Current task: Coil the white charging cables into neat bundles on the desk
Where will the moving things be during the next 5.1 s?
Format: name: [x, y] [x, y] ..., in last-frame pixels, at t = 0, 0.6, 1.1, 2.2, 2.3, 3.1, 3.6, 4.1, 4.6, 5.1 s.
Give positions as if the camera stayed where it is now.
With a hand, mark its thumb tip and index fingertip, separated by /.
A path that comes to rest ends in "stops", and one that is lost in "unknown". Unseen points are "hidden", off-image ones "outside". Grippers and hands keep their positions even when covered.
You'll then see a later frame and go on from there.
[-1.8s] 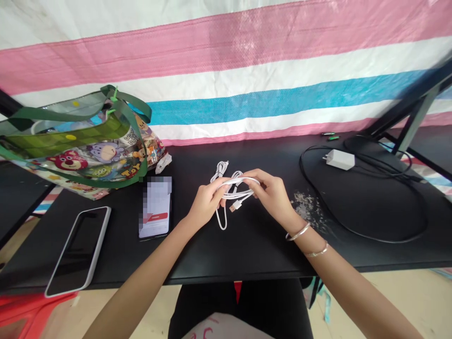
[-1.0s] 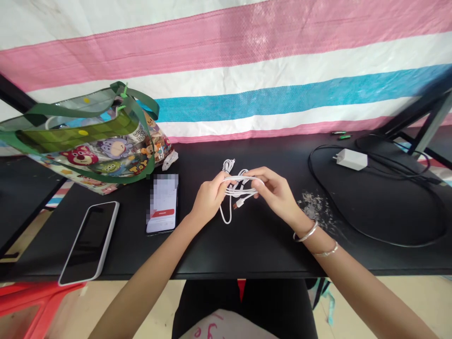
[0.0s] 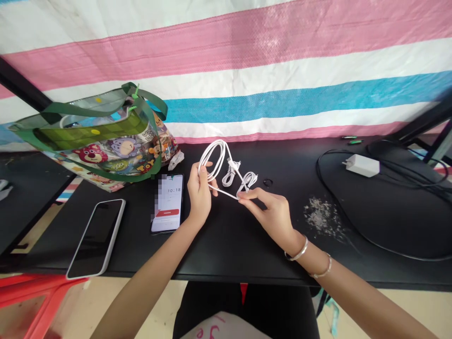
white USB charging cable: [216, 164] [240, 177] [243, 185] [248, 190] [247, 189] [251, 193] [252, 194] [254, 194] [252, 203] [253, 203]
left hand: [204, 162]/[212, 167] [225, 179]/[230, 177] [233, 186]/[243, 182] [237, 185]/[247, 183] [237, 184]/[246, 181] [247, 203]/[250, 189] [242, 196]/[248, 196] [253, 205]/[252, 196] [257, 209]/[256, 197] [264, 216]/[266, 197]
right hand: [237, 198]/[237, 203] [259, 182]/[254, 182] [262, 178]/[252, 179] [256, 185]/[248, 187] [257, 184]/[250, 187] [269, 186]/[256, 189] [266, 188]/[251, 186] [267, 189]/[252, 184] [254, 187]/[239, 184] [255, 189]/[241, 188]

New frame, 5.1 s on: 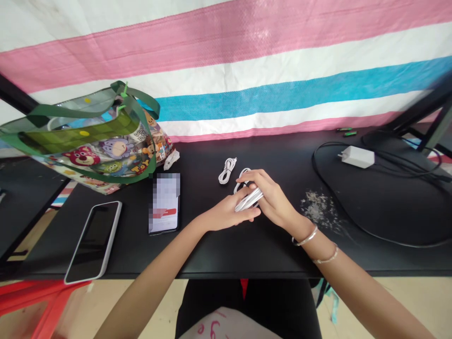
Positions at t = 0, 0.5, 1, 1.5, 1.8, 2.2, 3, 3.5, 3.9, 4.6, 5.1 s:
white USB charging cable: [249, 200] [250, 203] [252, 195] [255, 192] [257, 187] [255, 187] [254, 186] [257, 187] [254, 190] [255, 186] [255, 186]
left hand: [260, 212]/[262, 193] [255, 192]/[257, 212] [248, 190]/[253, 193] [246, 191]/[253, 189] [240, 185]/[243, 185] [232, 178]/[236, 180] [233, 181]/[232, 183] [239, 186]/[237, 188] [236, 182]/[240, 186] [231, 180]/[234, 180] [230, 182]/[239, 177]
right hand: [251, 186]/[236, 185] [251, 187]/[239, 189] [262, 189]/[245, 185] [259, 181]/[248, 183] [262, 174]/[253, 179] [261, 174]/[255, 178] [255, 174]/[252, 178] [262, 179]/[255, 177] [256, 183]/[245, 176] [260, 171]/[250, 177] [258, 172]/[250, 172]

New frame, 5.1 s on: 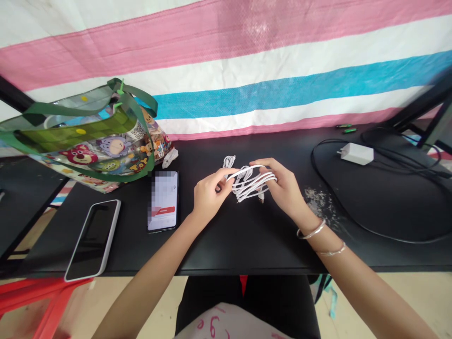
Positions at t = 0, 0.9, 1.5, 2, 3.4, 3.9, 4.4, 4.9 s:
white USB charging cable: [253, 184] [253, 179] [254, 178] [253, 178] [257, 178] [258, 179] [257, 181] [271, 180]
left hand: [229, 180]/[238, 175] [234, 179]/[230, 182] [234, 177]/[228, 181] [231, 175]/[226, 180] [241, 176]/[240, 178] [238, 175]/[234, 164] [237, 175]/[232, 173] [221, 163]/[217, 165]
right hand: [256, 170]/[248, 170] [261, 164]/[260, 164] [263, 162]/[262, 164] [263, 163]/[260, 163] [275, 163]/[259, 160] [274, 163]/[259, 163] [270, 163]/[261, 162] [304, 153]/[281, 162]

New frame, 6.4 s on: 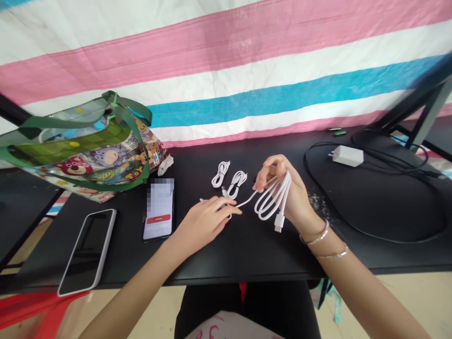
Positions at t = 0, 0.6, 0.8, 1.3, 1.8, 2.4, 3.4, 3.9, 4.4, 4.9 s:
white USB charging cable: [272, 197] [288, 199] [293, 197] [285, 199] [273, 204] [262, 210] [249, 208] [251, 212] [265, 202] [266, 198]
left hand: [224, 215]/[238, 214] [217, 208]/[219, 213] [214, 206]/[219, 211] [216, 206]/[214, 213] [242, 227]/[240, 234] [248, 199]/[250, 202] [243, 190]/[236, 188] [242, 192]/[239, 193] [244, 204]/[253, 197] [242, 197]/[246, 199]
right hand: [281, 158]/[265, 167] [282, 157]/[268, 165] [289, 154]/[274, 163] [288, 156]/[274, 164] [271, 162]/[261, 172] [248, 181]/[244, 188] [239, 193]/[241, 191] [239, 196]/[247, 199] [271, 165]/[265, 184] [273, 163]/[264, 182]

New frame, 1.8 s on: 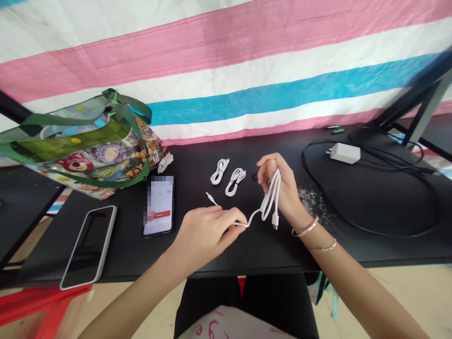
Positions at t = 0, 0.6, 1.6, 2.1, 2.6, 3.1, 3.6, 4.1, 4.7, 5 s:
white USB charging cable: [270, 199] [259, 205] [247, 203] [249, 207] [262, 197] [263, 194] [254, 196] [251, 194] stops
left hand: [240, 220]/[238, 228] [246, 194]/[247, 197] [241, 186]/[234, 184] [240, 188]/[237, 189] [242, 199]/[250, 192] [240, 193]/[244, 195] [232, 186]/[236, 181] [223, 173]/[218, 174] [242, 184]/[238, 180] [247, 191]/[244, 188]
right hand: [268, 158]/[259, 168] [246, 176]/[242, 184] [237, 188]/[239, 187] [237, 191]/[245, 194] [268, 160]/[263, 180] [270, 158]/[262, 177] [250, 168]/[245, 179] [249, 169]/[243, 177] [249, 174]/[248, 166] [248, 175]/[244, 175]

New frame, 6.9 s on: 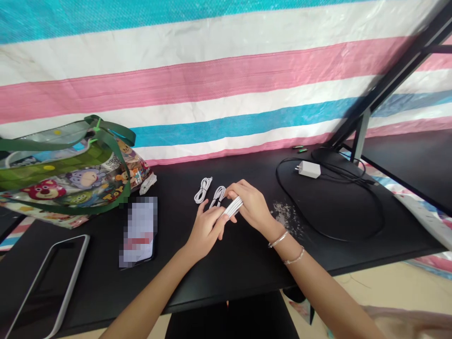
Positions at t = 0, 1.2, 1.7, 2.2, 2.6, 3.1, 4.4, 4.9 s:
white USB charging cable: [233, 208] [220, 218] [221, 215] [222, 216] [220, 215] [218, 217] [221, 231] [223, 221]
left hand: [227, 214]/[236, 225] [218, 214]/[220, 211] [230, 222]/[229, 224] [235, 228]/[229, 232] [227, 218]/[229, 219] [226, 219]/[227, 216] [239, 256]/[238, 246] [234, 234]/[238, 228]
right hand: [227, 190]/[227, 202] [213, 198]/[205, 200] [216, 199]/[207, 208] [216, 221]/[212, 219] [212, 203]/[220, 211] [217, 202]/[215, 211] [226, 215]/[237, 243] [224, 206]/[213, 225]

